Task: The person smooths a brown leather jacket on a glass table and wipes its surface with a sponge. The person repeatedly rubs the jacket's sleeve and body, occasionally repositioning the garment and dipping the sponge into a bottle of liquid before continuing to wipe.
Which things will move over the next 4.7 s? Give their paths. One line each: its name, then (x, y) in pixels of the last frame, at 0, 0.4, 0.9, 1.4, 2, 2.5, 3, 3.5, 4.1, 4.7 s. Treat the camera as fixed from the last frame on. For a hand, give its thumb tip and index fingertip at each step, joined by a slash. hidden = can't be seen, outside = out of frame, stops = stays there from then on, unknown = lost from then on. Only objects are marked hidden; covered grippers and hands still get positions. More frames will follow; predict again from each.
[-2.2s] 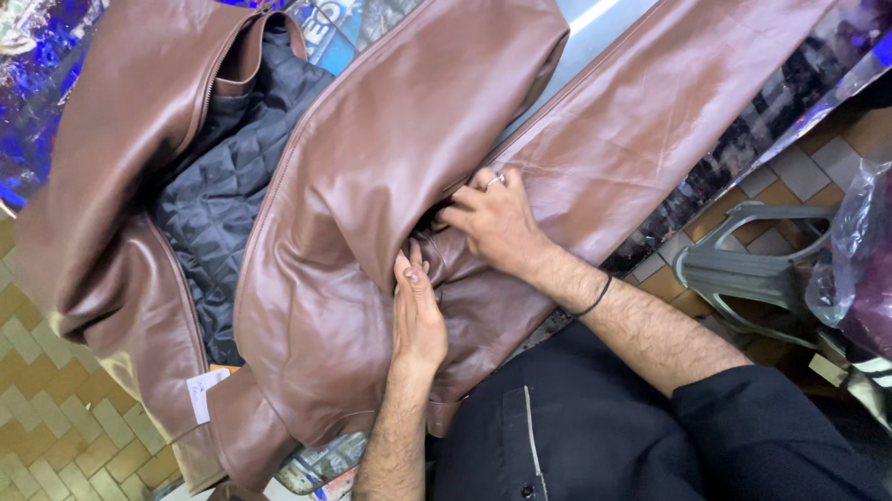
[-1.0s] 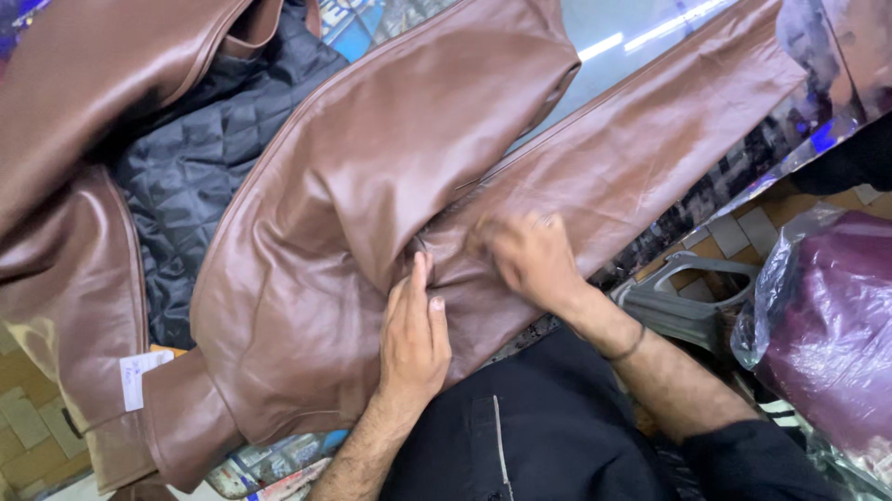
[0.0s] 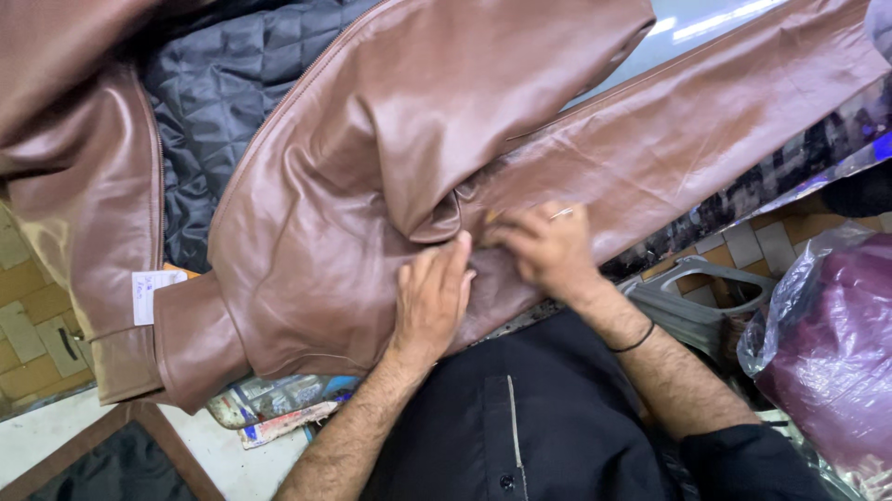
brown-stained sponge: (492, 227) (493, 209) (503, 257) (566, 180) (491, 218) (541, 216) (579, 192) (543, 218) (547, 192) (499, 212)
left hand: (468, 275)/(463, 232) (475, 289)/(452, 236) (476, 293)/(447, 234) (477, 295)/(454, 233) (477, 296)/(454, 233) (479, 296)/(452, 234) (480, 296)/(456, 234) (480, 294)/(461, 235) (483, 295)/(466, 239) (486, 299)/(458, 233)
right hand: (517, 230)/(501, 221) (502, 233)/(482, 235) (525, 263)/(507, 255) (562, 197)/(549, 204) (517, 233)/(503, 232) (555, 235)/(535, 232) (589, 198)/(577, 199) (578, 221)/(562, 212) (561, 211)/(542, 213) (522, 228)/(504, 222)

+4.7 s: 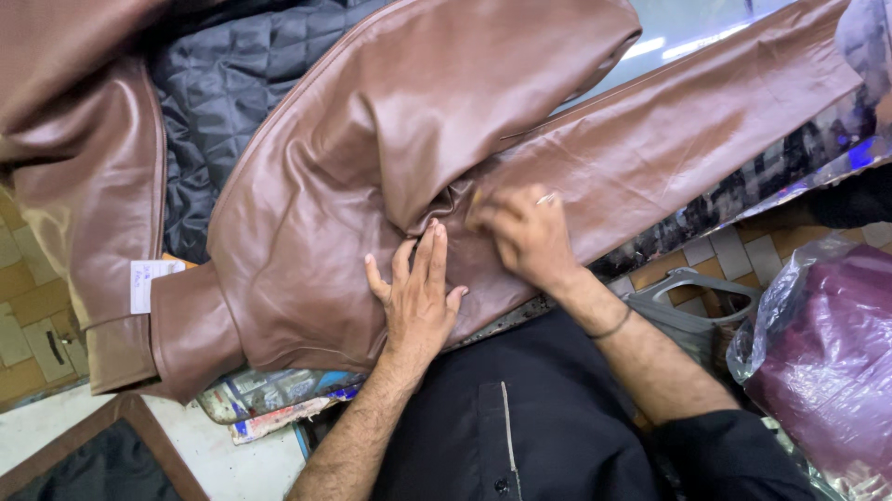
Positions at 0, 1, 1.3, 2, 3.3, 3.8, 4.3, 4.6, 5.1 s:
brown-stained sponge: (478, 210) (591, 189) (624, 179) (828, 101) (658, 180) (723, 152) (733, 164) (725, 167) (725, 170)
left hand: (463, 295)/(438, 228) (482, 291)/(454, 233) (513, 281)/(466, 242) (545, 272)/(506, 254) (547, 282)/(514, 270) (601, 236)/(590, 215) (601, 226)/(591, 203) stops
right hand: (500, 226)/(483, 219) (613, 200)/(601, 194) (651, 189)/(635, 183) (820, 126)/(822, 109) (679, 194)/(652, 191) (737, 168)/(732, 155) (751, 178)/(746, 165) (745, 181)/(738, 169) (742, 184)/(736, 172)

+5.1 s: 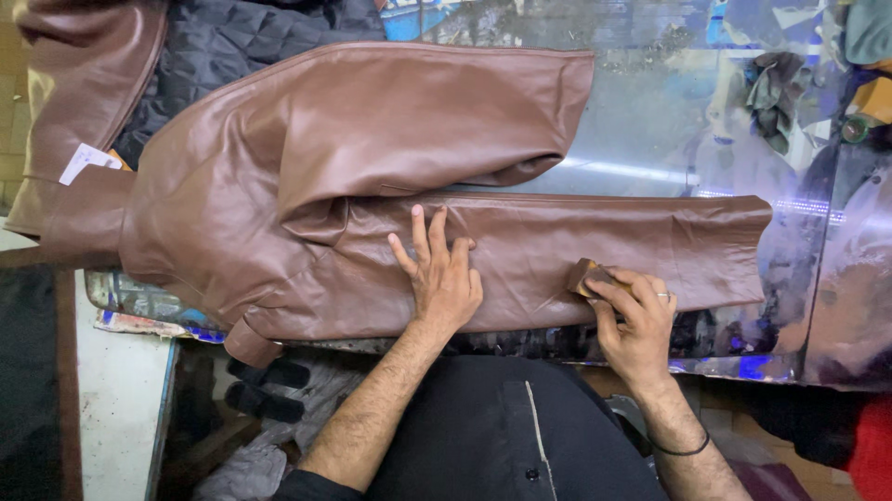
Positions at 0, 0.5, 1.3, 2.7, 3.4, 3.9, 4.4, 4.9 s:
brown-stained sponge: (587, 280) (588, 279) (586, 279) (591, 274) (633, 297) (608, 290) (602, 288) (599, 290)
left hand: (467, 270)/(467, 248) (459, 269)/(460, 249) (469, 267)/(471, 251) (472, 264)/(471, 241) (499, 277)/(497, 256) (488, 272)/(492, 247) (478, 268)/(487, 248) (486, 257)/(485, 240)
right hand: (598, 301)/(592, 284) (599, 300)/(593, 284) (598, 299)/(592, 283) (595, 297)/(591, 279) (635, 323)/(629, 302) (615, 314)/(612, 297) (609, 309)/(605, 292) (609, 312)/(604, 294)

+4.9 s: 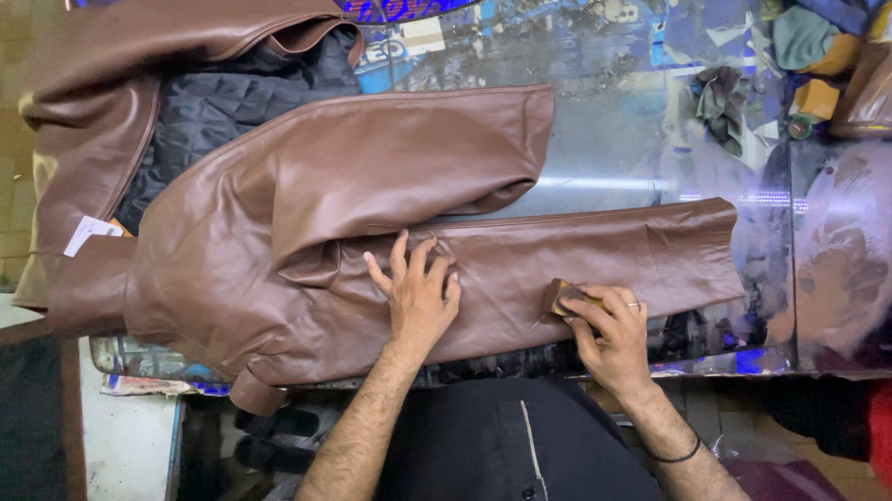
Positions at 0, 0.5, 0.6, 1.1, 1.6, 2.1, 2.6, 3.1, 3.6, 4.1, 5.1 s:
brown-stained sponge: (563, 299) (555, 301) (546, 300) (470, 241) (479, 251) (484, 241) (485, 240) (520, 256) (594, 262) (837, 344) outside
plastic bottle of brown liquid: (870, 84) (870, 84) (870, 84) (870, 84) (870, 84) (870, 84) (870, 84) (870, 84) (870, 84) (870, 84) outside
left hand: (453, 280)/(450, 264) (445, 278)/(444, 263) (436, 284)/(434, 269) (381, 344)/(362, 350) (363, 336)/(351, 340) (346, 317)/(344, 302) (350, 295)/(349, 274) (368, 304)/(364, 281) (423, 307)/(420, 284) (633, 262)/(635, 234) outside
right hand: (576, 319)/(568, 302) (566, 322)/(559, 305) (555, 317)/(547, 299) (478, 266)/(455, 254) (490, 266)/(471, 250) (493, 257)/(480, 241) (499, 254)/(484, 240) (528, 272)/(518, 255) (601, 278)/(600, 259) (813, 341)/(867, 340) (874, 364)/outside

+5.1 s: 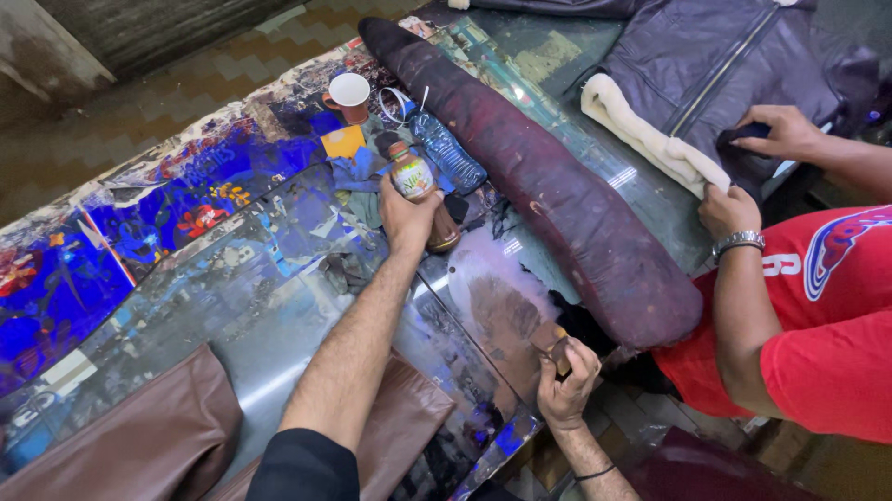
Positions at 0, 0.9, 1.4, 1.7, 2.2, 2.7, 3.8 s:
brown-stained sponge: (553, 345) (521, 362) (518, 373) (514, 373) (513, 375) stops
plastic bottle of brown liquid: (421, 196) (370, 306) (403, 286) (394, 291) (382, 292) (377, 292) (364, 292)
left hand: (441, 195)/(390, 172) (396, 327)/(351, 271) (407, 322)/(399, 261) (405, 322)/(398, 265) (396, 320)/(399, 264) (391, 316)/(398, 261) (379, 303)/(398, 259)
right hand: (547, 353)/(571, 347) (515, 373)/(536, 363) (511, 383)/(530, 373) (507, 384)/(526, 376) (506, 384)/(526, 375) (503, 384)/(523, 373) (498, 387)/(517, 376)

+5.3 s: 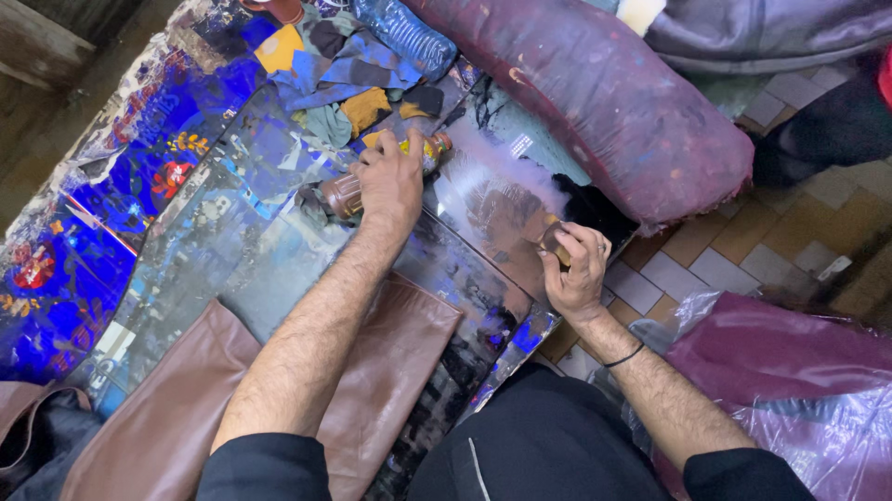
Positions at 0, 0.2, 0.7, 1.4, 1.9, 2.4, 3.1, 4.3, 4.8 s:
brown-stained sponge: (555, 239) (555, 240) (556, 241) (557, 243) (559, 243) (506, 161) (534, 176) (506, 190) hidden
plastic bottle of brown liquid: (386, 175) (386, 176) (387, 175) (391, 175) (390, 174) (415, 181) (353, 76) (300, 96) hidden
left hand: (403, 181)/(407, 130) (402, 179)/(406, 129) (404, 176)/(409, 129) (409, 177)/(413, 129) (408, 178)/(411, 131) (428, 211)/(416, 136) (374, 61)/(330, 52) (404, 298)/(375, 276) (394, 487)/(379, 479)
right hand: (544, 249)/(559, 233) (544, 249)/(559, 232) (543, 251)/(559, 234) (544, 252)/(558, 236) (548, 253)/(563, 234) (516, 148)/(510, 133) (540, 165)/(536, 144) (521, 190)/(510, 181) unknown

